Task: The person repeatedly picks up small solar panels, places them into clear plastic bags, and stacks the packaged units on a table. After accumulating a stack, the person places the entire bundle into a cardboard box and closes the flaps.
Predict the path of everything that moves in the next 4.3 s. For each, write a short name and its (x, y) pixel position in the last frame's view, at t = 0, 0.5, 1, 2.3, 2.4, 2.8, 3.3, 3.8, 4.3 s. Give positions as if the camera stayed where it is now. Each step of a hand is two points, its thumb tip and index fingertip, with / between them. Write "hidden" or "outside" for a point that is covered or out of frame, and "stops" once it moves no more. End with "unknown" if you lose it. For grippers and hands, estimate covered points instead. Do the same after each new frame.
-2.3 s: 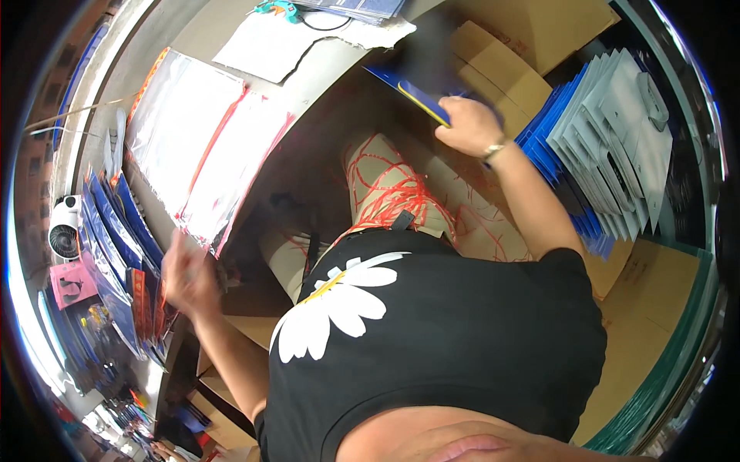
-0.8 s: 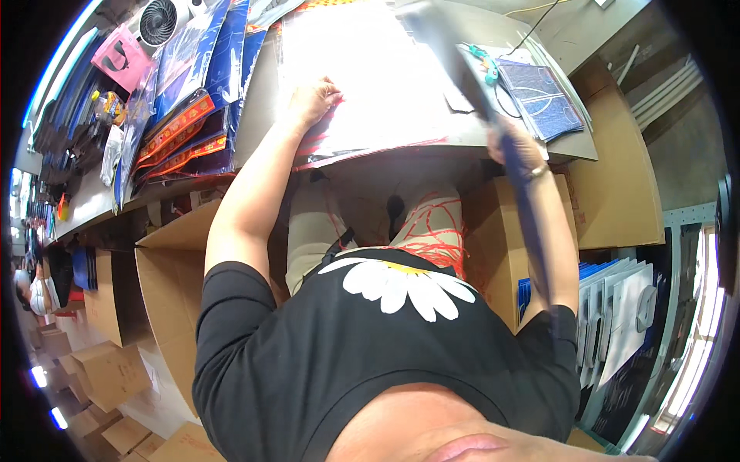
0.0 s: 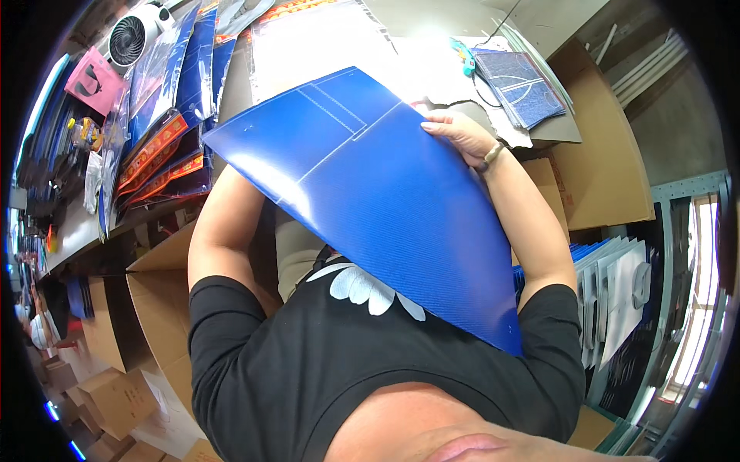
glossy blue folded sheet: (382, 196) (396, 207) (394, 161) (403, 117) (401, 112) (346, 135) (348, 183) (349, 186) (346, 175)
clear plastic bag with orange header: (318, 46) (322, 54) (314, 60) (310, 64) (315, 59) (318, 36) (335, 65) stops
left hand: (324, 102)/(321, 99) (329, 101)/(330, 96) (276, 121)/(276, 120) (320, 118)/(304, 103) (305, 100)/(309, 97) (252, 72)/(264, 62) (263, 125)/(275, 121) (264, 126)/(266, 114) (245, 104)/(272, 108)
right hand: (425, 127)/(411, 125) (423, 129)/(416, 128) (434, 110)/(445, 89) (357, 150)/(342, 129) (345, 152)/(334, 133) (425, 31)/(418, 41) (418, 95)/(413, 99) (413, 106)/(414, 115) (422, 91)/(411, 100)

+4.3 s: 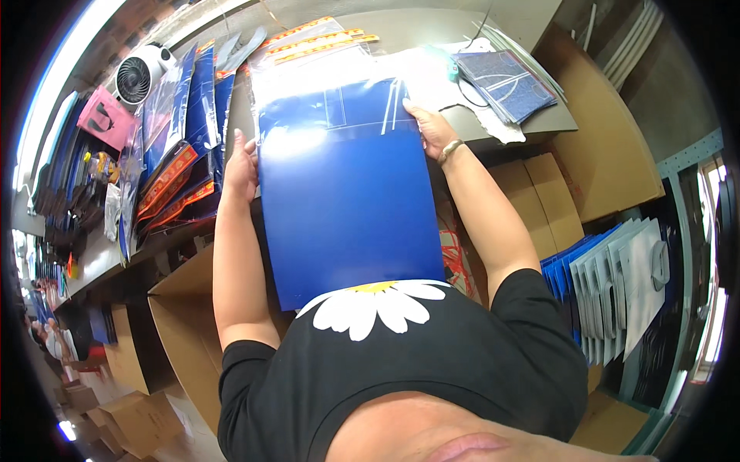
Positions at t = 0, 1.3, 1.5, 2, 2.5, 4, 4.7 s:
glossy blue folded sheet: (345, 191) (346, 135) (343, 107) (327, 102) (333, 109) stops
clear plastic bag with orange header: (326, 92) (334, 144) (331, 114) (316, 108) (322, 107) (320, 101) (326, 115)
denim-patterned panel: (504, 84) (504, 84) (504, 84) (509, 84) (508, 82) (397, 205) (319, 106)
left hand: (247, 134)/(272, 136) (256, 208)/(253, 183) (269, 157)/(262, 139) (291, 158)/(256, 135) (333, 166)/(324, 139) (324, 131)/(321, 133) (335, 154)/(336, 135)
right hand: (407, 103)/(398, 113) (492, 110)/(506, 108) (501, 105)/(510, 100) (499, 111)/(503, 112) (500, 99)/(511, 96) (464, 223)/(446, 221) (391, 154)/(388, 152)

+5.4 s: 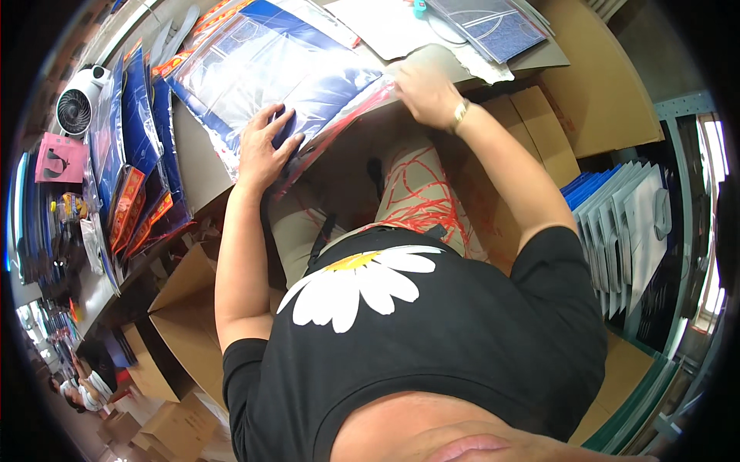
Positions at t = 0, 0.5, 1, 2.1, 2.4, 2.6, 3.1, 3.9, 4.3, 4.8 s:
glossy blue folded sheet: (275, 81) (275, 81) (275, 81) (254, 97) (244, 103) (245, 94) (248, 74) (101, 221) (72, 222) (89, 218)
clear plastic bag with orange header: (275, 81) (281, 79) hidden (268, 88) (257, 91) (256, 84) (265, 63) (123, 178) (83, 216) (108, 212)
denim-patterned panel: (266, 72) (266, 72) (266, 72) (252, 70) (239, 80) (237, 72) (260, 56) (145, 201) (82, 207) (117, 199)
right hand: (400, 91)/(402, 86) (396, 79)/(395, 73) (411, 86)/(410, 77) (411, 182)/(408, 167) (353, 141)/(362, 156) (351, 100)/(352, 113) (363, 53)/(352, 51) (306, 39)/(288, 49) (67, 140)/(91, 126) (105, 169)/(114, 150)

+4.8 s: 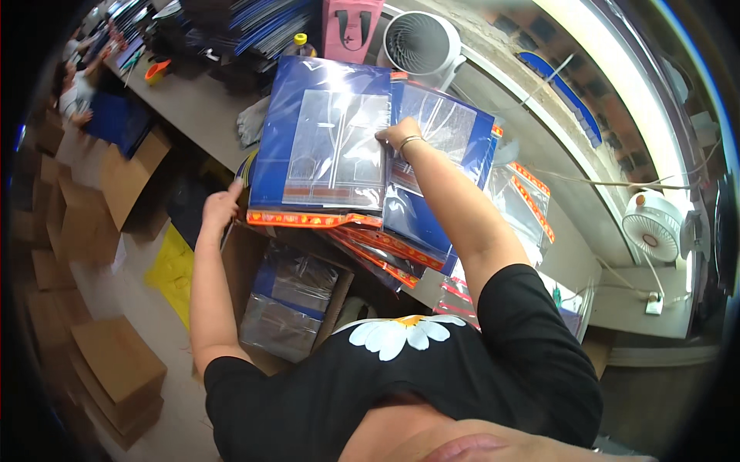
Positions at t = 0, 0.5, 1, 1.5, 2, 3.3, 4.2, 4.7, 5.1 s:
glossy blue folded sheet: (324, 141) (380, 169) (423, 183) (424, 188) (380, 176) (422, 158) (463, 258) (395, 198) (291, 298)
clear plastic bag with orange header: (324, 144) (378, 172) (423, 185) (424, 190) (378, 178) (421, 158) (463, 259) (394, 200) (293, 300)
denim-patterned panel: (338, 148) (387, 179) (438, 194) (442, 203) (373, 187) (414, 180) hidden hidden (304, 298)
stack of bagged blue panels: (416, 185) (387, 181) (422, 192) (423, 198) (377, 185) (417, 150) (489, 204) (382, 161) (295, 296)
left hand: (241, 184)/(239, 203) (317, 141)/(318, 123) (387, 160)/(351, 133) (389, 147)/(349, 126) (317, 134)/(330, 145) (324, 141)/(337, 125) (414, 261)/(406, 214) (330, 288)/(324, 247) (256, 341)/(274, 321)
right hand: (375, 137)/(391, 134) (443, 162)/(443, 169) (490, 185)/(464, 190) (484, 195)/(466, 196) (427, 172)/(437, 173) (483, 222)/(504, 184) (520, 237)/(513, 218) (537, 181)/(522, 160) (259, 257)/(284, 241)

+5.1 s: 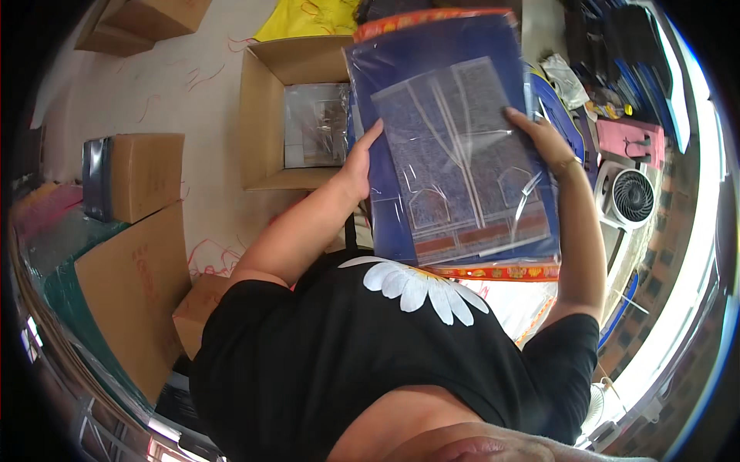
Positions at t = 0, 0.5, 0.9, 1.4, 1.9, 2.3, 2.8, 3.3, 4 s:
glossy blue folded sheet: (451, 144) (375, 118) (330, 132) (319, 133) (320, 127) (315, 125) (309, 127) (313, 117) (313, 117)
clear plastic bag with orange header: (451, 148) (376, 120) (330, 135) (319, 135) (320, 127) (315, 125) (309, 127) (313, 117) (313, 117)
denim-patterned panel: (460, 159) (376, 121) (332, 141) (322, 143) (318, 139) (312, 138) (309, 139) (314, 124) (314, 124)
stack of bagged blue panels: (451, 148) (381, 135) (330, 135) (320, 134) (321, 125) (317, 124) (311, 127) (314, 117) (314, 117)
large open cardboard box: (306, 115) (306, 115) (306, 115) (306, 115) (306, 115) (306, 115) (306, 115) (306, 115) (341, 103)
left hand: (384, 117)/(409, 130) (324, 102)/(334, 110) (294, 110)/(301, 116) (301, 120)/(283, 111) (329, 157)/(320, 134) (328, 177)/(330, 156) (333, 176)/(335, 152) (240, 130)/(217, 123) (345, 170)/(359, 158)
right hand: (508, 111)/(509, 128) (410, 96)/(409, 108) (365, 108)/(368, 115) (350, 121)/(359, 123) (373, 112)/(359, 121) (376, 103)/(358, 111) (361, 137)/(362, 148) (403, 78)/(424, 60) (427, 132)/(443, 113)

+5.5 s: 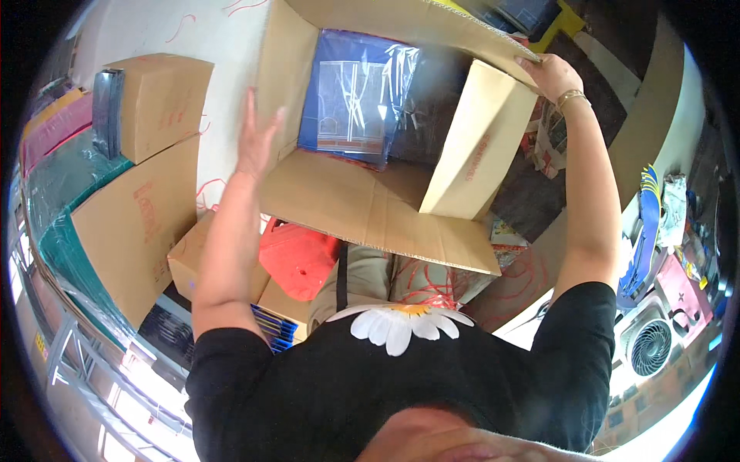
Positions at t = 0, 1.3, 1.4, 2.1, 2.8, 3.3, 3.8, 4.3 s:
large open cardboard box: (393, 133) (393, 138) (394, 137) (397, 128) (400, 123) (401, 115) (397, 111) (390, 139)
left hand: (269, 108)/(249, 90) (370, 131)/(361, 93) (369, 131)/(361, 95) (329, 201)/(301, 163) (329, 232)/(329, 187) (387, 134)/(359, 98) (460, 169)/(477, 131) (424, 152)/(426, 119)
right hand: (519, 63)/(533, 66) (521, 98)/(510, 69) (519, 102)/(507, 70) (495, 131)/(500, 97) (459, 110)/(485, 85) (477, 110)/(498, 80) (526, 82)/(531, 83) (478, 149)/(493, 112)

